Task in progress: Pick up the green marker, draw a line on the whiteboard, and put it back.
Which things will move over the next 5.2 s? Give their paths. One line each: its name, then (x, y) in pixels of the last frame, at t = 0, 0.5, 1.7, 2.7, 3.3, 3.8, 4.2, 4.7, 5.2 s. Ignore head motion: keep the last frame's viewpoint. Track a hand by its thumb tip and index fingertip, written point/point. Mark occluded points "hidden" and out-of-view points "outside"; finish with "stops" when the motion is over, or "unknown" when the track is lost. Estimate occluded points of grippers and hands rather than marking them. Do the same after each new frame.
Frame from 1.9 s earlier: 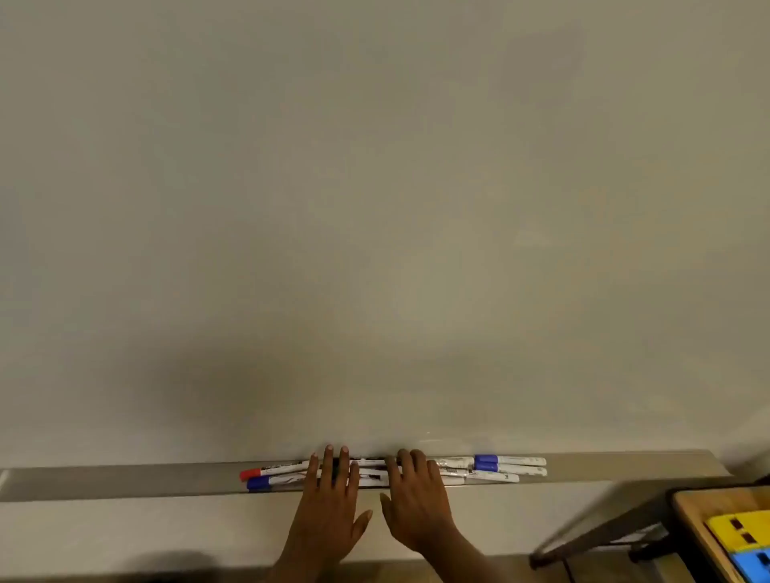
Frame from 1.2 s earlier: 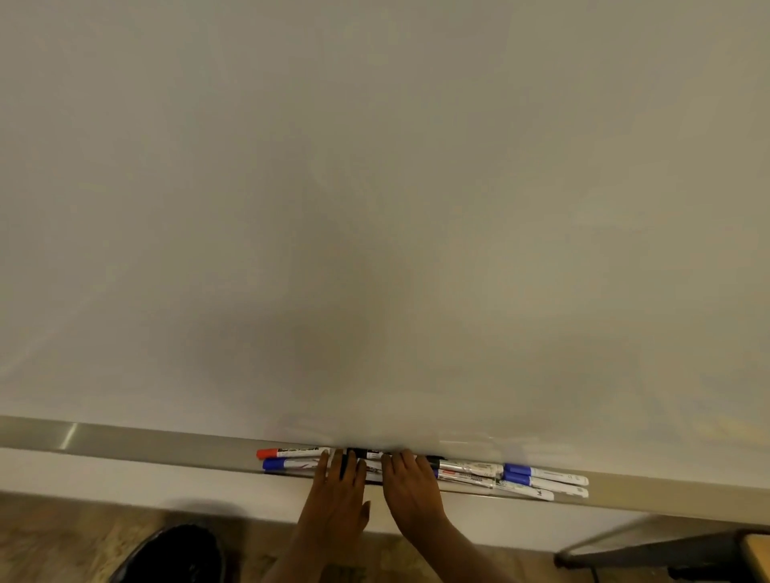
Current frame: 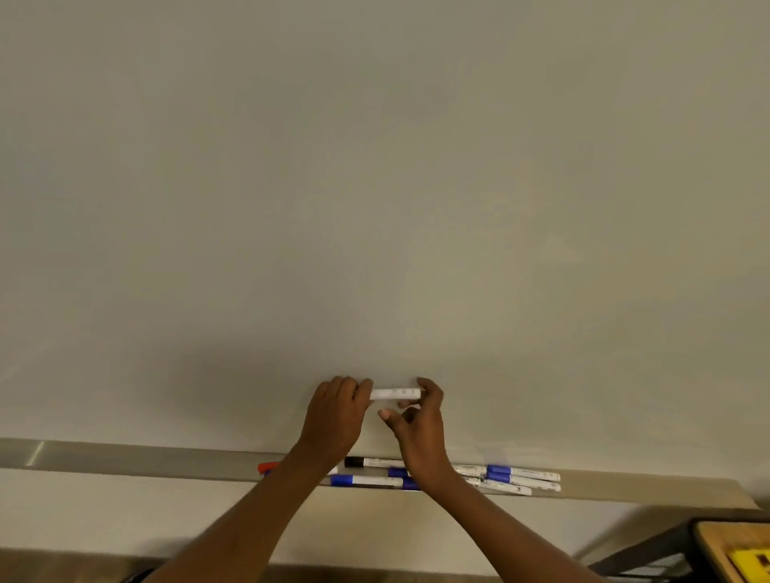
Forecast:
white marker with green cap: (380, 394) (415, 293) outside (522, 86) outside (575, 16) (550, 108) (577, 76) (507, 65)
left hand: (367, 407)/(365, 382) (392, 288)/(395, 261) outside outside outside outside outside outside (392, 26)/outside
right hand: (383, 409)/(406, 383) (407, 265)/(382, 269) outside (516, 19)/(507, 57) outside outside (554, 41)/(545, 70) (565, 7)/(568, 23) (459, 17)/(463, 18)

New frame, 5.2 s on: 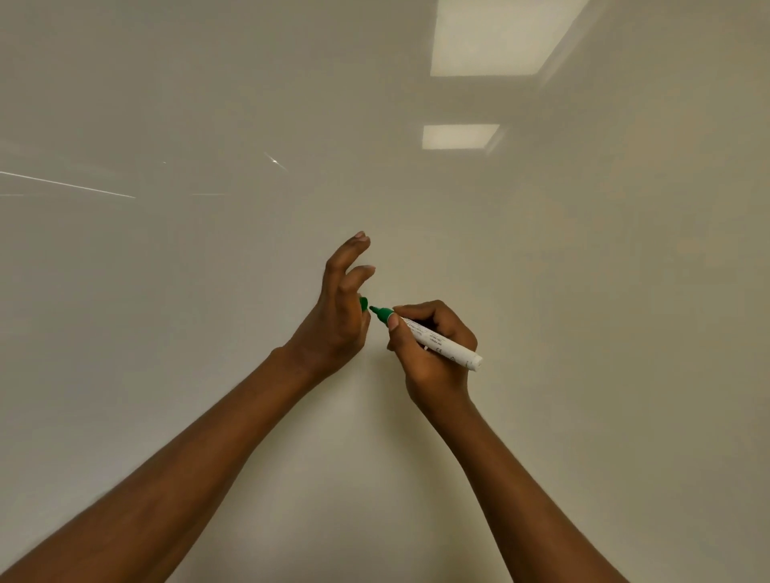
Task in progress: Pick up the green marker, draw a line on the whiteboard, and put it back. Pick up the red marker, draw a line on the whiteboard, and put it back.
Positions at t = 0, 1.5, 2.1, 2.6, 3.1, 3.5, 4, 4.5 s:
white marker with green cap: (426, 338) outside outside outside hidden hidden hidden hidden
left hand: (362, 298)/(378, 264) outside outside outside outside outside outside outside
right hand: (390, 315)/(394, 315) outside outside outside outside outside outside outside

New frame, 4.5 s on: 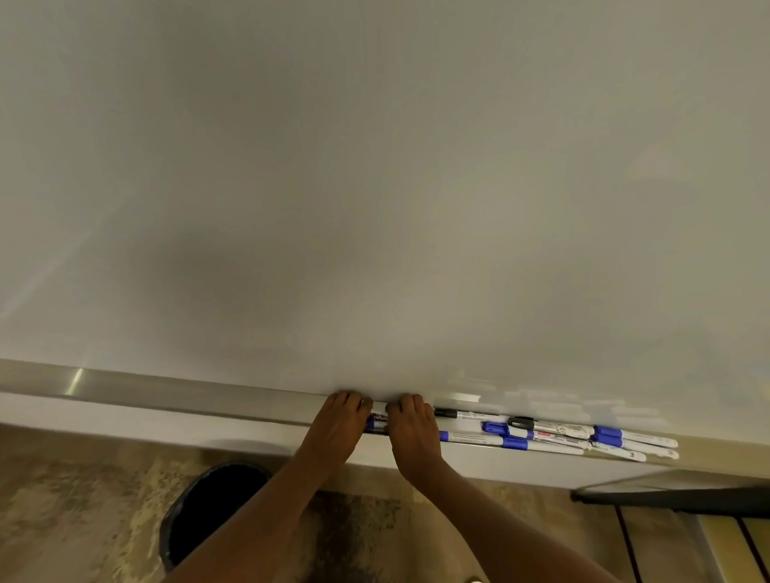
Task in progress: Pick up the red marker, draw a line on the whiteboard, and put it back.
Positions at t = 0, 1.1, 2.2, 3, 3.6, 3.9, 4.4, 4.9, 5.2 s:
white marker with red cap: (380, 408) (569, 204) hidden hidden hidden hidden outside hidden hidden
left hand: (350, 450)/(359, 420) (545, 190)/(504, 188) unknown
right hand: (398, 456)/(397, 428) (521, 226)/(581, 150) unknown

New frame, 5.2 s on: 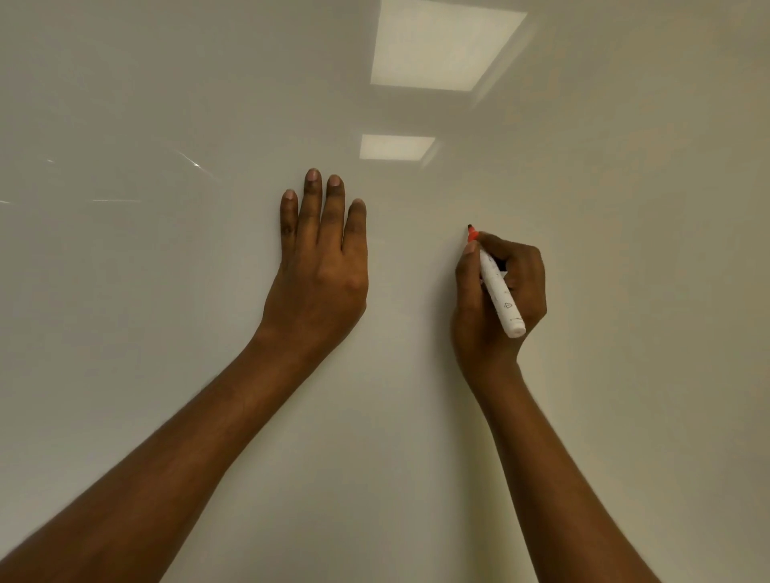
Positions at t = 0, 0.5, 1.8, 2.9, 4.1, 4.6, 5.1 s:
white marker with red cap: (496, 282) (488, 331) (442, 389) outside outside outside outside
left hand: (329, 235)/(343, 194) (328, 236)/(341, 198) (334, 351)/(359, 294) (85, 537)/(91, 487) unknown
right hand: (479, 246)/(480, 246) (471, 284)/(467, 296) (377, 372)/(379, 368) outside outside outside outside

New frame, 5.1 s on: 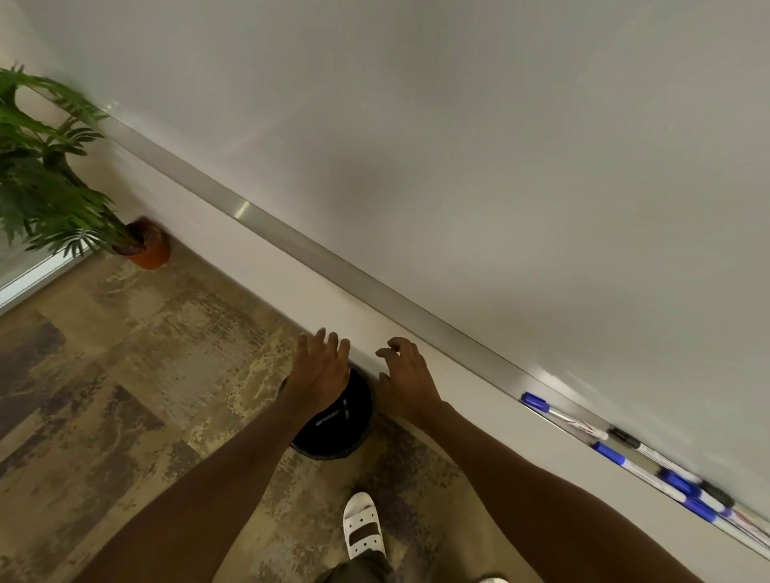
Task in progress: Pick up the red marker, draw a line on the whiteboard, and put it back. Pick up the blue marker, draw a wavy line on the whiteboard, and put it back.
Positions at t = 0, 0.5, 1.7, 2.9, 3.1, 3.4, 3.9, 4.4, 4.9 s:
white marker with blue cap: (564, 416) (564, 416) (582, 415) hidden hidden hidden hidden hidden hidden
left hand: (339, 379)/(330, 352) (443, 379)/(443, 363) (547, 404)/(562, 392) unknown
right hand: (383, 371)/(380, 348) (480, 391)/(472, 374) (583, 425)/(586, 412) unknown

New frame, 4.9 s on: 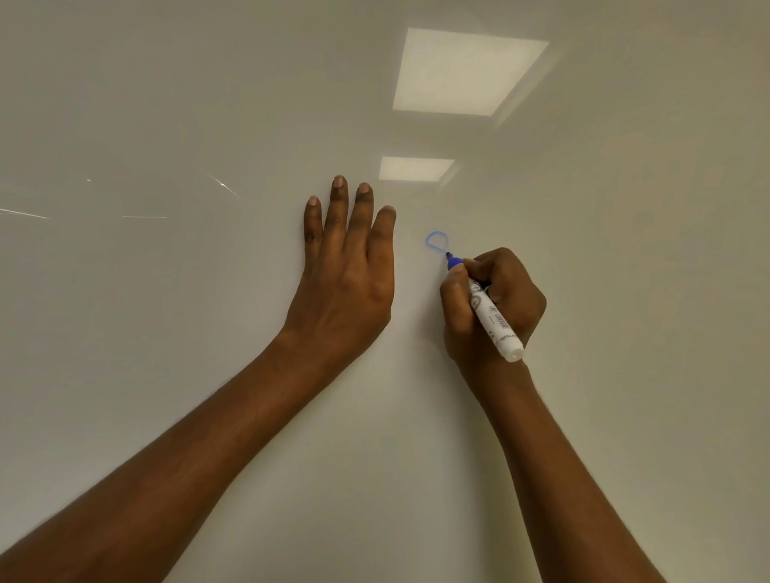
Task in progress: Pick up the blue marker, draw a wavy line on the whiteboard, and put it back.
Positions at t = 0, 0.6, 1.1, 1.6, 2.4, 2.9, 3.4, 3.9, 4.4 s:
white marker with blue cap: (484, 308) (477, 387) (511, 296) (512, 324) (515, 396) (536, 395) (434, 443) (302, 542) outside
left hand: (359, 247)/(373, 204) (356, 247)/(374, 208) (351, 252)/(373, 212) (348, 251)/(371, 214) (347, 261)/(379, 221) (351, 312)/(393, 266) (354, 403)/(365, 356) (235, 510)/(253, 445) outside
right hand: (465, 264)/(463, 285) (460, 331)/(461, 357) (493, 255)/(489, 269) (498, 282)/(490, 297) (500, 342)/(499, 360) (492, 351)/(495, 363) (372, 432)/(381, 442) (230, 551)/(230, 540) outside

